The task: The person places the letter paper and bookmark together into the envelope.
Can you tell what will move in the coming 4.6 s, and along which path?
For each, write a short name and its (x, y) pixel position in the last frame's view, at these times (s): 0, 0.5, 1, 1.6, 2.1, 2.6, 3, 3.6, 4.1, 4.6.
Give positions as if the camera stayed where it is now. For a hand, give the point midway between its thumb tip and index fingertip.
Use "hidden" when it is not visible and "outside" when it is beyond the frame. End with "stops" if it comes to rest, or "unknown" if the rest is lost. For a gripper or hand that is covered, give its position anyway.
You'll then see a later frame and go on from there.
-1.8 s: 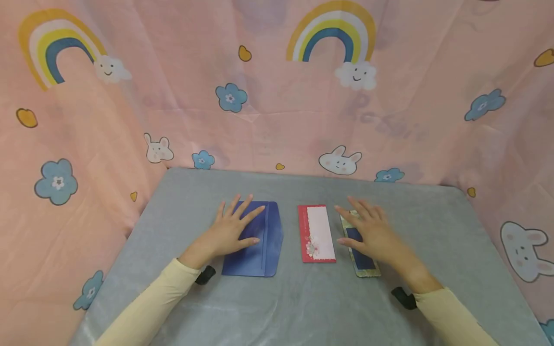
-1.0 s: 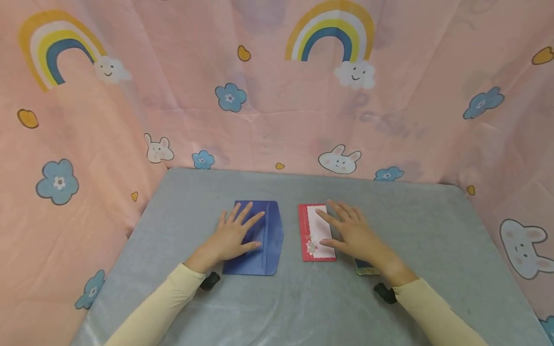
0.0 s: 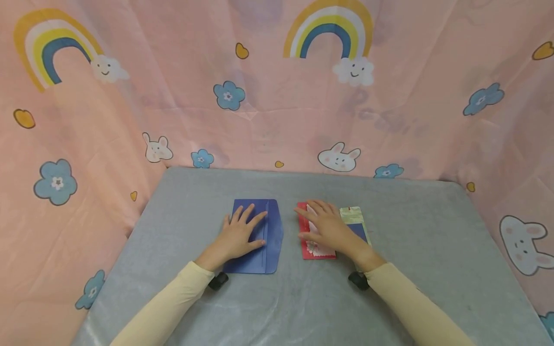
right hand: (304, 222) (293, 219) (285, 218) (279, 219) stops

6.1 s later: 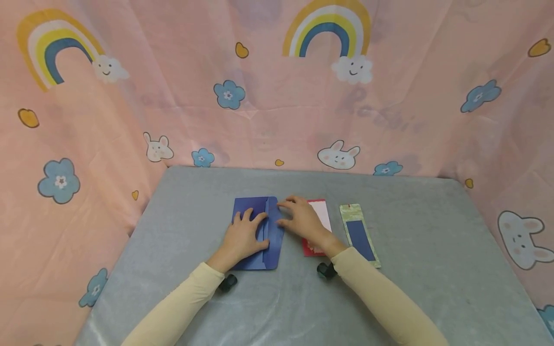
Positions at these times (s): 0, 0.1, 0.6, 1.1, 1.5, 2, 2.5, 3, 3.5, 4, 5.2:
red and white letter paper: (320, 219) (320, 219) (320, 219) (320, 219) (320, 219) (319, 229) (318, 228) (318, 228) (318, 229) (317, 227) (299, 230)
right hand: (285, 212) (287, 212) (302, 208) (320, 206) (331, 212) (329, 217) (328, 218) (327, 217) (328, 217) (329, 212) (313, 211)

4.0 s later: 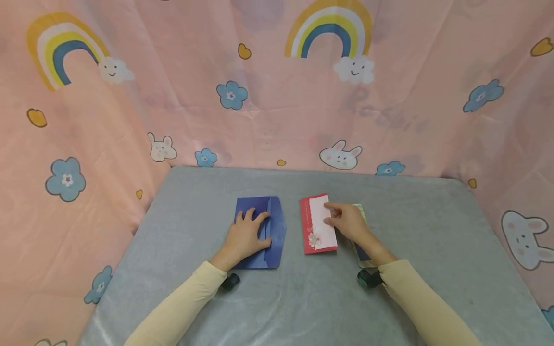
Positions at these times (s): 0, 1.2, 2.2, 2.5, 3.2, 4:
red and white letter paper: (318, 224) (300, 226) (285, 229) (284, 230) (278, 232) (273, 231)
right hand: (331, 212) (314, 211) (303, 213) (301, 213) (295, 215) (291, 217)

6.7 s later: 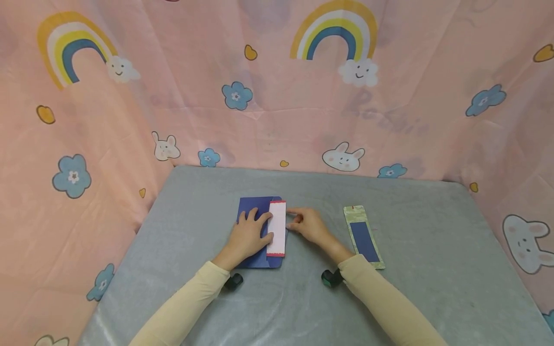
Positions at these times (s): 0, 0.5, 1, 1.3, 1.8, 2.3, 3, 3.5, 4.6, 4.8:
right hand: (294, 218) (293, 217) (291, 217) (290, 217) (289, 217) (288, 216) (286, 216) (284, 216) (280, 216) (279, 216)

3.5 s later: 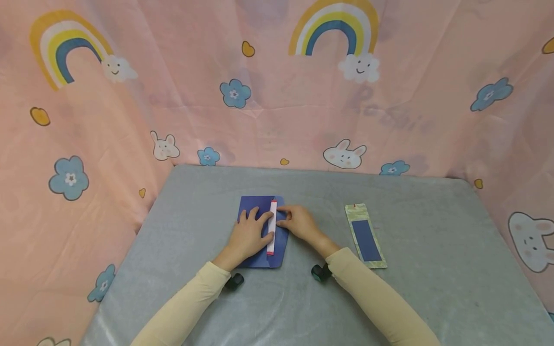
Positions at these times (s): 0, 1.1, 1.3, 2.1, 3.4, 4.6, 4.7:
right hand: (284, 215) (281, 215) (280, 215) (278, 215) (305, 211) (359, 209) (361, 210)

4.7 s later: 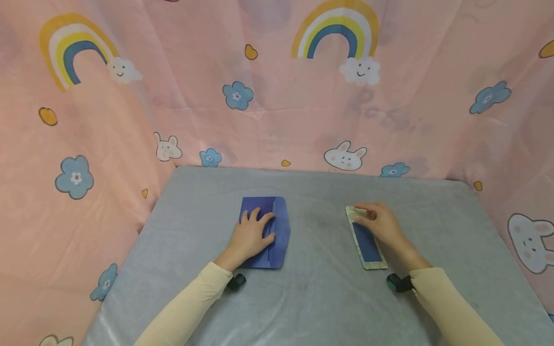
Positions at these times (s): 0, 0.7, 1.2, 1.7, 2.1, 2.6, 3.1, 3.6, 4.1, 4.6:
green and blue bookmark: (365, 238) (366, 238) (366, 238) (365, 238) (365, 237) (365, 237) (362, 235) (356, 233) (345, 237) (334, 237)
right hand: (361, 211) (362, 218) (363, 218) (363, 218) (364, 218) (366, 216) (364, 211) (358, 209) (347, 212) (336, 213)

